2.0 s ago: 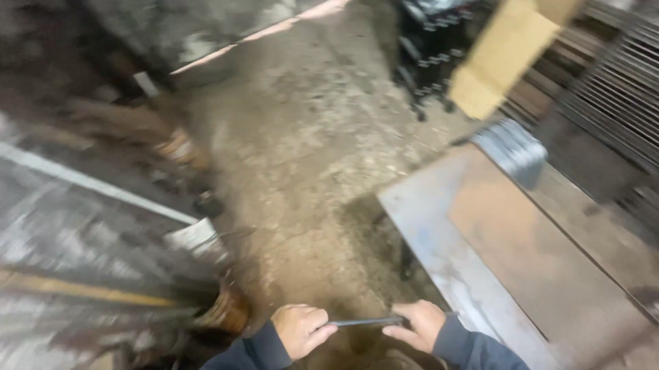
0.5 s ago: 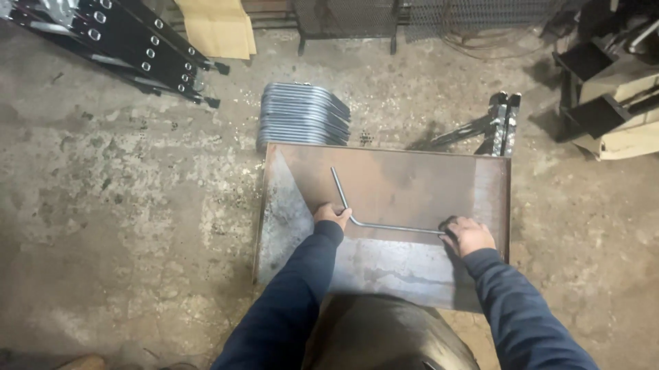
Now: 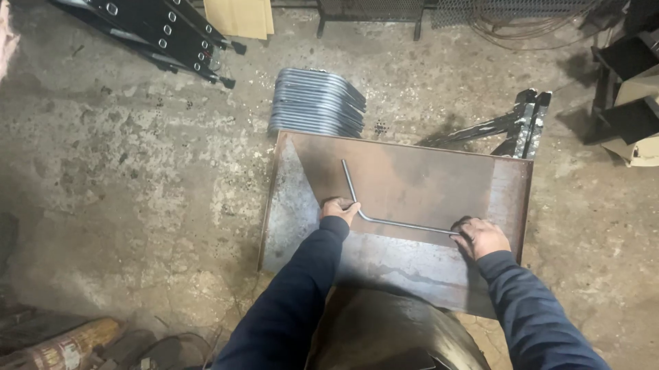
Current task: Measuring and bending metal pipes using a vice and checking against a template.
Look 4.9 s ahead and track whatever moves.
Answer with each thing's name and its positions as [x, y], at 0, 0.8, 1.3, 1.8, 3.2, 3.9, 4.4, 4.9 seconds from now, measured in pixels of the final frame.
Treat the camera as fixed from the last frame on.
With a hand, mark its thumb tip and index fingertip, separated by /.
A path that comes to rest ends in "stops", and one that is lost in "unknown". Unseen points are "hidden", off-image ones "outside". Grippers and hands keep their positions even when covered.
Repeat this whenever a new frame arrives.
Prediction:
thin bent metal rod: [387, 222] [388, 222] [389, 224] [379, 221] outside outside outside outside
left hand: [358, 205]/[352, 204] [358, 204]/[351, 204] [343, 229]/[339, 232] [326, 315]/[327, 315] outside outside outside outside
right hand: [454, 238]/[460, 230] [453, 237]/[458, 230] [433, 241]/[441, 228] [415, 239]/[419, 231] outside outside outside outside

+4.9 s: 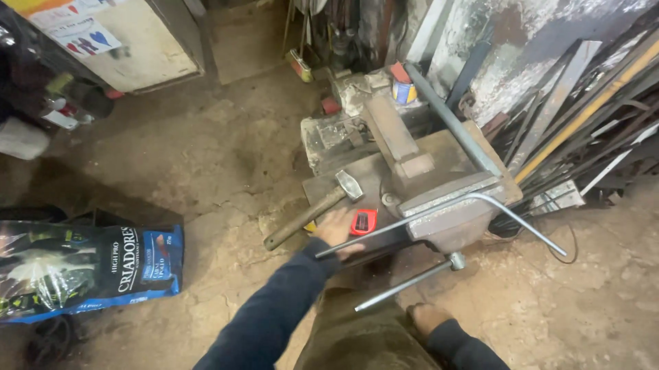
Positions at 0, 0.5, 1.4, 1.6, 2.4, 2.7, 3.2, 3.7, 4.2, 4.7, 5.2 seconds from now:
red tape measure: [364, 222] [342, 265] [261, 302] [273, 288] [310, 274] [358, 248] [352, 236] [352, 236] [352, 236] [352, 236] [337, 296]
steel vice handle: [407, 284] [407, 284] [407, 284] [407, 284] [407, 284] [407, 284] [413, 284] [452, 269] [404, 290] [403, 284] [403, 284]
left hand: [361, 246]/[351, 209] [345, 282]/[344, 255] [263, 315]/[271, 295] [276, 296]/[280, 281] [318, 285]/[310, 250] [365, 258]/[357, 236] [405, 229]/[396, 225] [409, 230]/[399, 228] [407, 231]/[396, 231] [347, 252]/[336, 227] [343, 301]/[341, 271]
right hand: [409, 324]/[412, 318] [388, 333]/[392, 324] [376, 259]/[375, 255] [377, 264]/[376, 259] [376, 306]/[380, 305] [391, 323]/[396, 321] [373, 314]/[377, 286] [457, 262]/[463, 254] [382, 316]/[375, 304] [404, 328]/[401, 319] [374, 310]/[377, 295]

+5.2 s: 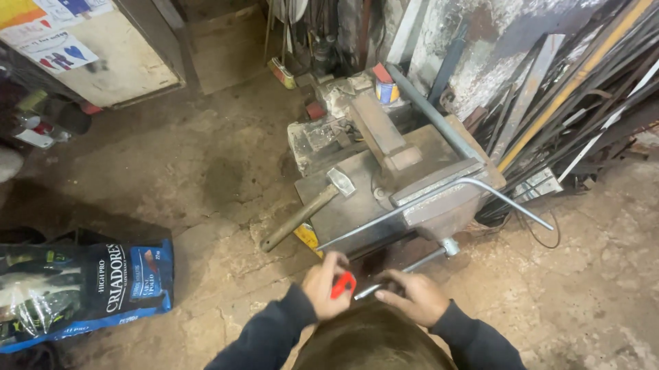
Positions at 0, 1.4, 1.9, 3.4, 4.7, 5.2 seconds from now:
red tape measure: [343, 285] [283, 276] [285, 276] [368, 222] stops
long thick grey pipe: [432, 115] [432, 115] [432, 115] [433, 114] outside [261, 318]
steel vice handle: [404, 271] [404, 271] [401, 272] [458, 242] stops
left hand: [348, 291]/[344, 262] [292, 283]/[289, 268] [293, 284]/[290, 267] [324, 307]/[316, 300] outside/[352, 330] unknown
right hand: [379, 296]/[381, 283] [385, 256]/[385, 258] [354, 303]/[360, 281] [463, 150]/[485, 139] [398, 369]/[407, 362] [245, 327]/[249, 317]

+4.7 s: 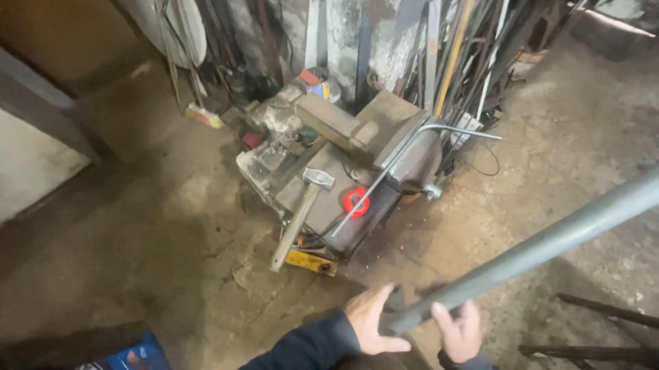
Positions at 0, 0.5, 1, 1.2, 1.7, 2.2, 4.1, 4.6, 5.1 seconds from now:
long thick grey pipe: [546, 245] [292, 340] [293, 297] [312, 264] [314, 268] [366, 296] [436, 287] [465, 340] [468, 285]
right hand: [446, 300]/[449, 293] [292, 342]/[290, 334] [291, 316]/[297, 308] [286, 335]/[283, 306] [285, 313]/[292, 312] [388, 350]/[392, 344] [536, 346]/[535, 340] outside [509, 302]/[493, 304]

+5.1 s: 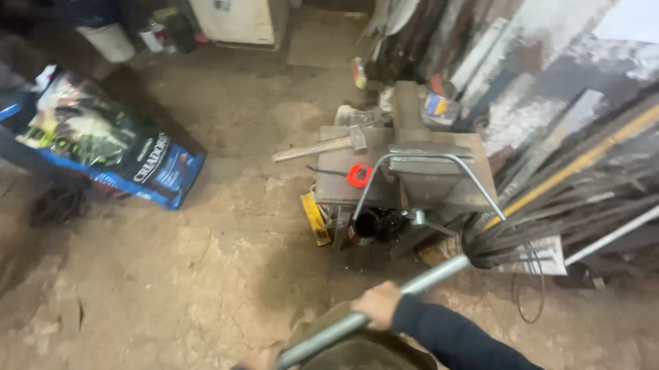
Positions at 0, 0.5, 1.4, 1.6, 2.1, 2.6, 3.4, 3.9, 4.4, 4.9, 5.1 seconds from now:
thin bent metal rod: [422, 155] [422, 155] [422, 155] [422, 155] [419, 155] [416, 159] [424, 161] [456, 201] outside outside outside
long thick grey pipe: [373, 311] [442, 238] [464, 144] [457, 139] [457, 139] [457, 139] [457, 139] [457, 139] [457, 139] hidden hidden
steel vice handle: [437, 226] [437, 226] [437, 226] [437, 226] [424, 232] [448, 211] [402, 223] [406, 226] [406, 226] hidden hidden
right hand: [370, 325]/[359, 314] [438, 329]/[453, 295] [488, 192]/[500, 174] [481, 192]/[501, 186] [437, 229]/[444, 219] [483, 206]/[493, 211] [384, 240]/[380, 235] [387, 262]/[375, 245] outside outside outside

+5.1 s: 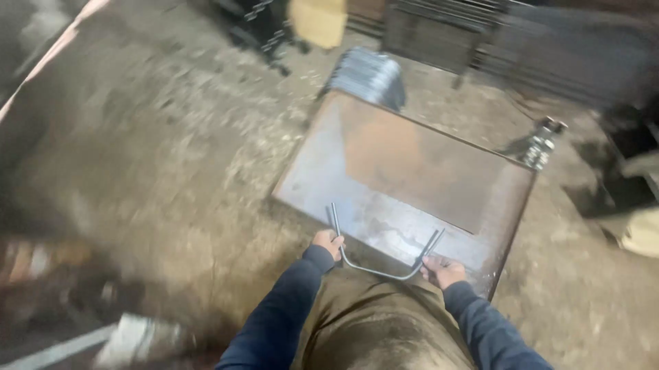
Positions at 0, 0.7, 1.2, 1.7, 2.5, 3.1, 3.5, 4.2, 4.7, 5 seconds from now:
thin bent metal rod: [377, 273] [371, 252] [377, 252] [371, 258] [400, 194] stops
left hand: [343, 237]/[342, 243] [349, 210]/[337, 215] [355, 208]/[343, 214] [354, 215]/[340, 214] [382, 156]/[368, 161] [384, 152]/[374, 160] [383, 152]/[373, 160] [384, 151]/[374, 159] [384, 154]/[370, 159] [385, 156]/[375, 158]
right hand: [424, 258]/[422, 261] [418, 242]/[422, 250] [424, 238]/[428, 249] [420, 245]/[432, 258] [441, 183]/[450, 192] [445, 180]/[451, 190] [445, 179]/[452, 191] [445, 179]/[451, 191] [443, 180]/[452, 191] [442, 185]/[453, 190]

